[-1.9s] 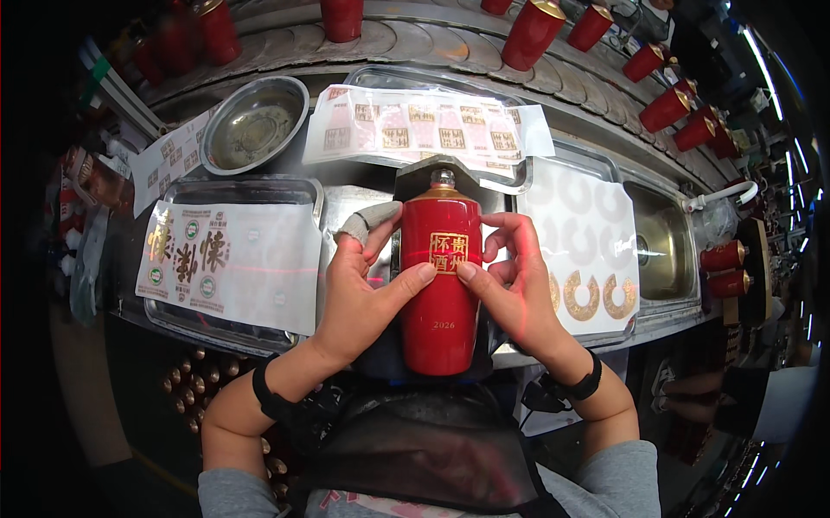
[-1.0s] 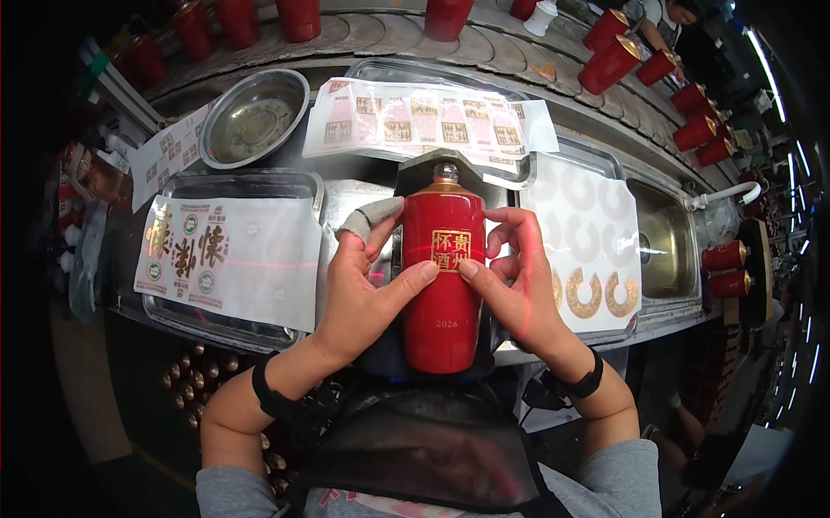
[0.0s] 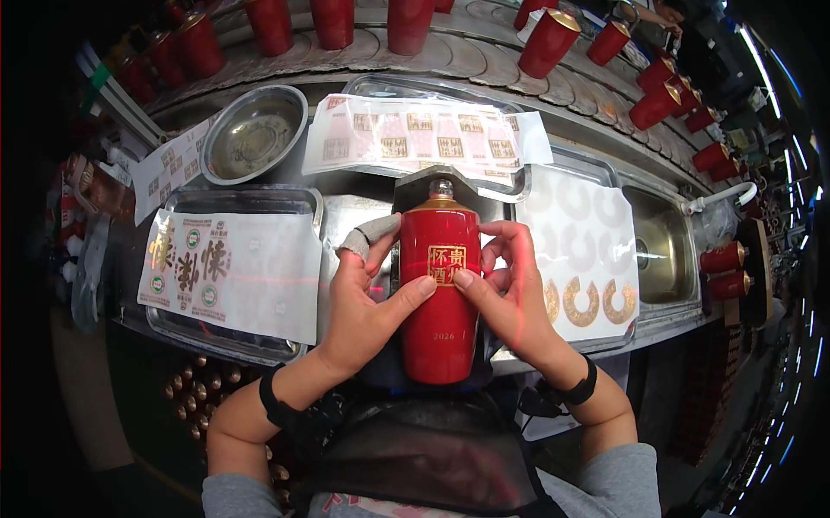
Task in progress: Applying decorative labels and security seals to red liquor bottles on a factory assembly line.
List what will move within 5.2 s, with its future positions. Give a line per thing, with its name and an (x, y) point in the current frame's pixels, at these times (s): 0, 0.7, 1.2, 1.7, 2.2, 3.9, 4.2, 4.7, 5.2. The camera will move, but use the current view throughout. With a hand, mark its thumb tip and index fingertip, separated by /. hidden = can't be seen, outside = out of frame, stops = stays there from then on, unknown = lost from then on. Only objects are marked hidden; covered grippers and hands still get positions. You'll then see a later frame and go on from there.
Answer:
red bottle with gold square label: (440, 287) (433, 287) (434, 289) (442, 289) (434, 297) (441, 291) (441, 291) (466, 285) (499, 320)
small blue scraper card: hidden (517, 260) (455, 270) (431, 366) (485, 265) (451, 265) (454, 343) (562, 317) hidden
left hand: (430, 283)/(393, 218) (443, 336)/(394, 234) (439, 334)/(399, 235) (379, 329)/(372, 242) (417, 319)/(393, 246) (375, 271)/(382, 218) (378, 247)/(390, 227) (467, 201)/(444, 201) (469, 223)/(444, 197)
right hand: (458, 275)/(482, 229) (513, 259)/(525, 221) (481, 287)/(468, 270) (444, 361)/(438, 359) (477, 286)/(479, 275) (460, 272)/(469, 263) (470, 361)/(463, 355) (560, 301)/(555, 287) (489, 396)/(534, 317)

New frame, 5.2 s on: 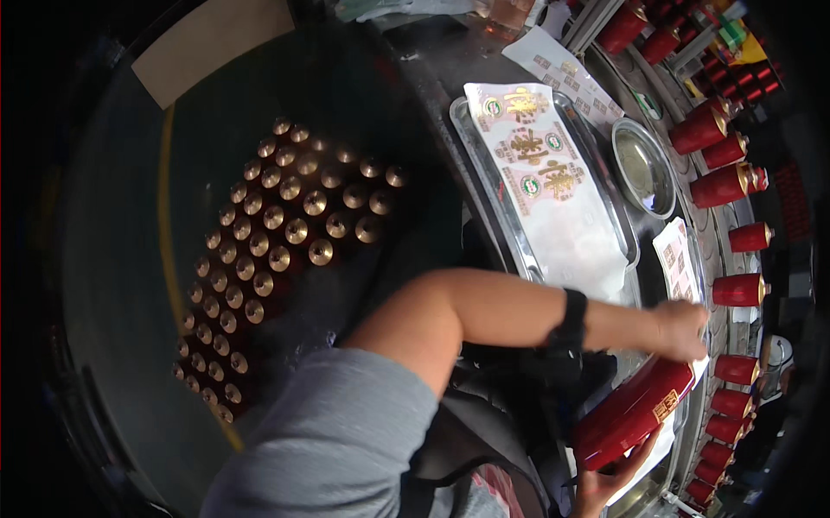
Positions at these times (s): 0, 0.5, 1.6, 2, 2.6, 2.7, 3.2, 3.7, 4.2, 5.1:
red bottle with gold square label: (635, 411) (372, 254) (330, 265) hidden hidden hidden hidden hidden hidden hidden
plain red bottle with gold shoulder: (622, 27) (622, 27) (622, 27) (622, 27) (730, 233) (732, 242) (742, 251) (706, 379) (698, 372) (662, 346)
small blue scraper card: hidden hidden hidden (641, 429) (622, 462) (621, 464) (629, 467) hidden hidden (616, 454)
gold C-shaped decal: (621, 436) (621, 436) (621, 436) (621, 436) (621, 436) (621, 436) (621, 436) (621, 436) (621, 436) (620, 410)
left hand: (695, 354)/(687, 331) (373, 250)/(364, 239) (343, 264)/(345, 254) (586, 126)/(595, 109) (747, 242)/(751, 203) (748, 246)/(753, 209) (784, 206)/(764, 214) (750, 285)/(725, 268) (710, 327)/(710, 279) (623, 367)/(663, 305)
right hand: (584, 447)/(661, 422) (579, 403)/(644, 323) (587, 424)/(643, 368) (673, 412)/(657, 397) (636, 464)/(636, 450) (635, 464)/(635, 452) (652, 438)/(648, 429) (630, 419)/(704, 371) (632, 431)/(634, 393) (625, 426)/(636, 428)

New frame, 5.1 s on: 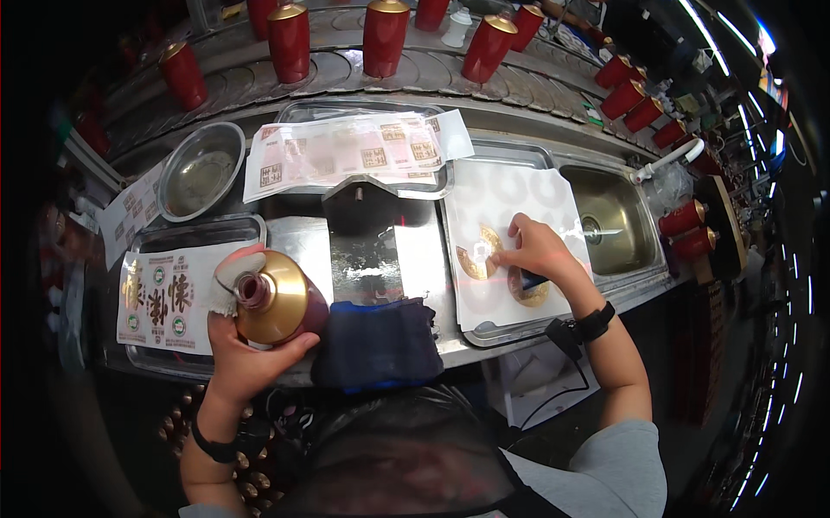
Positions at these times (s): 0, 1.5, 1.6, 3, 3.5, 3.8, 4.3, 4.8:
plain red bottle with gold shoulder: (280, 304) (256, 292) (256, 292) (252, 283) stops
small blue scraper card: (532, 277) (432, 365) (411, 391) hidden hidden hidden hidden hidden
gold C-shaped decal: (479, 254) (373, 290) (343, 301) (246, 269) stops
left hand: (310, 338)/(263, 263) (261, 385)/(241, 305) (267, 396)/(261, 325) (220, 287)/(201, 234) (214, 282)/(204, 233) (219, 283)/(203, 231) (222, 295)/(208, 234) (222, 293)/(209, 233)
right hand: (498, 258)/(517, 237) (394, 310)/(378, 245) (373, 326)/(355, 252) (258, 274)/(268, 236) (259, 272)/(266, 241) (261, 272)/(267, 238) (264, 288)/(272, 239) (265, 286)/(274, 241)

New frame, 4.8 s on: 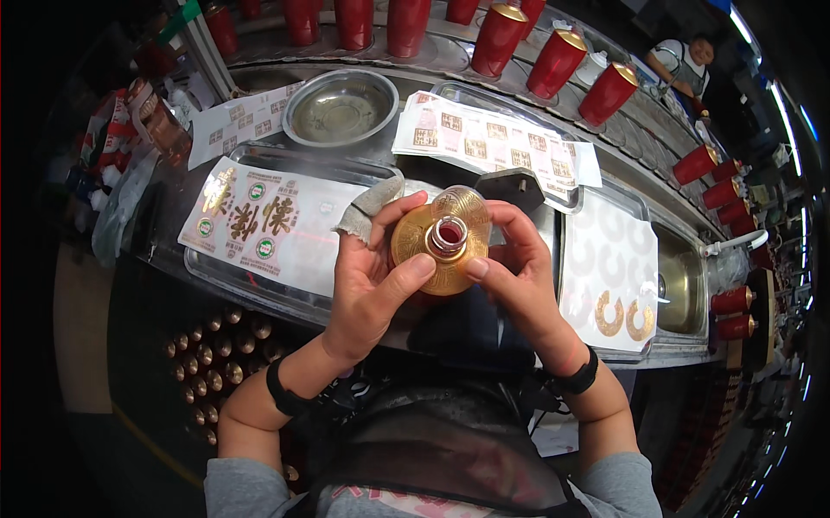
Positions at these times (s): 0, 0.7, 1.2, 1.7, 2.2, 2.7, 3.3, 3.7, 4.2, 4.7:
left hand: (427, 262)/(407, 188) (428, 262)/(401, 183) (423, 255)/(400, 181) (417, 239)/(400, 176) (416, 225)/(409, 178) (427, 257)/(403, 176) (413, 302)/(390, 201) (413, 272)/(399, 197) (437, 322)/(414, 250) (447, 308)/(395, 235)
right hand: (462, 264)/(472, 221) (455, 265)/(469, 218) (450, 269)/(469, 216) (445, 269)/(471, 216) (452, 269)/(477, 216) (455, 271)/(480, 218) (458, 274)/(485, 216) (457, 279)/(483, 219) (468, 257)/(481, 219) (471, 231)/(465, 218)

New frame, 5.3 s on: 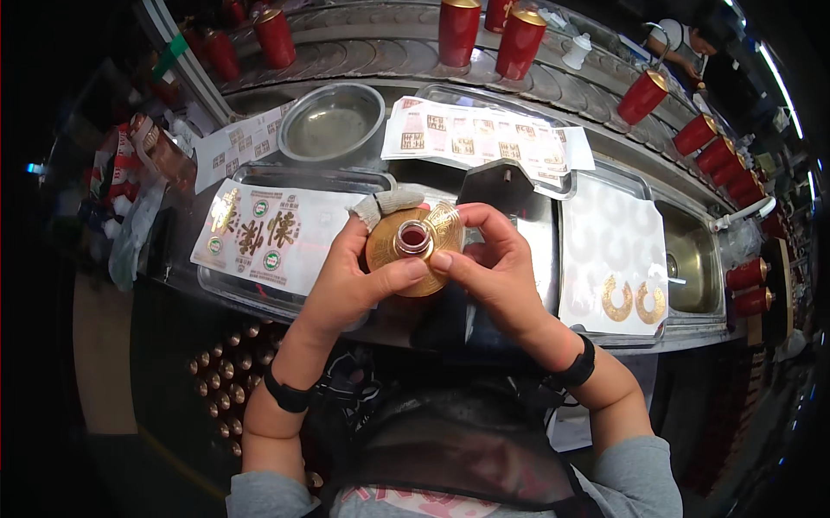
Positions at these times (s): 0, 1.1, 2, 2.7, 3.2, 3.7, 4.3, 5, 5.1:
plain red bottle with gold shoulder: (412, 255) (411, 259) (402, 270) (403, 267) stops
small blue scraper card: (469, 317) (466, 328) (465, 342) (468, 353) (468, 346) (464, 332) (490, 263) (470, 273) (489, 238)
gold C-shaped decal: (418, 246) (415, 253) (405, 267) stops
left hand: (424, 268)/(414, 199) (418, 284)/(419, 204) (402, 289)/(419, 225) (395, 286)/(417, 230) (404, 287)/(410, 219) (404, 290)/(412, 221) (404, 281)/(409, 217) stops
right hand: (437, 259)/(445, 233) (437, 258)/(450, 226) (420, 286)/(439, 237) (422, 292)/(438, 238) (420, 290)/(433, 240) (418, 268)/(433, 236) (493, 206)/(472, 218) (464, 244)/(474, 214) (474, 231)/(484, 208)

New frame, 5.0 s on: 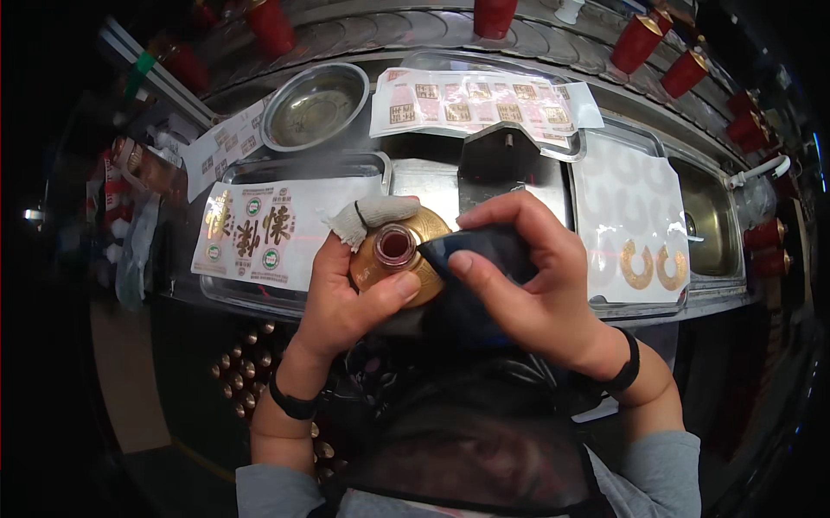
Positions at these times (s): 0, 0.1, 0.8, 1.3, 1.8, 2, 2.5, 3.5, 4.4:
plain red bottle with gold shoulder: (403, 258) (404, 255) (415, 254) (424, 250) (423, 245) (428, 247) (422, 241) (407, 240) (421, 241)
small blue scraper card: (477, 259) (496, 215) (417, 309) (412, 332) (443, 280) (447, 282) (444, 276) (435, 277) (482, 254)
gold C-shaped decal: (402, 255) (402, 252) (416, 246) (427, 240) (427, 232) (434, 234) (425, 230) (409, 229) (422, 231)
left hand: (408, 279)/(401, 204) (410, 277)/(401, 204) (445, 287)/(405, 211) (453, 273)/(405, 212) (458, 273)/(397, 199) (450, 282)/(410, 202) (446, 269)/(393, 202) (446, 270)/(375, 199) (453, 274)/(398, 197)
right hand: (468, 227)/(475, 190) (478, 210)/(487, 181) (440, 334)/(421, 328) (436, 335)/(417, 330) (442, 285)/(438, 280) (441, 284)/(434, 276) (443, 283)/(435, 277) (436, 292)/(420, 275) (458, 261)/(469, 244)

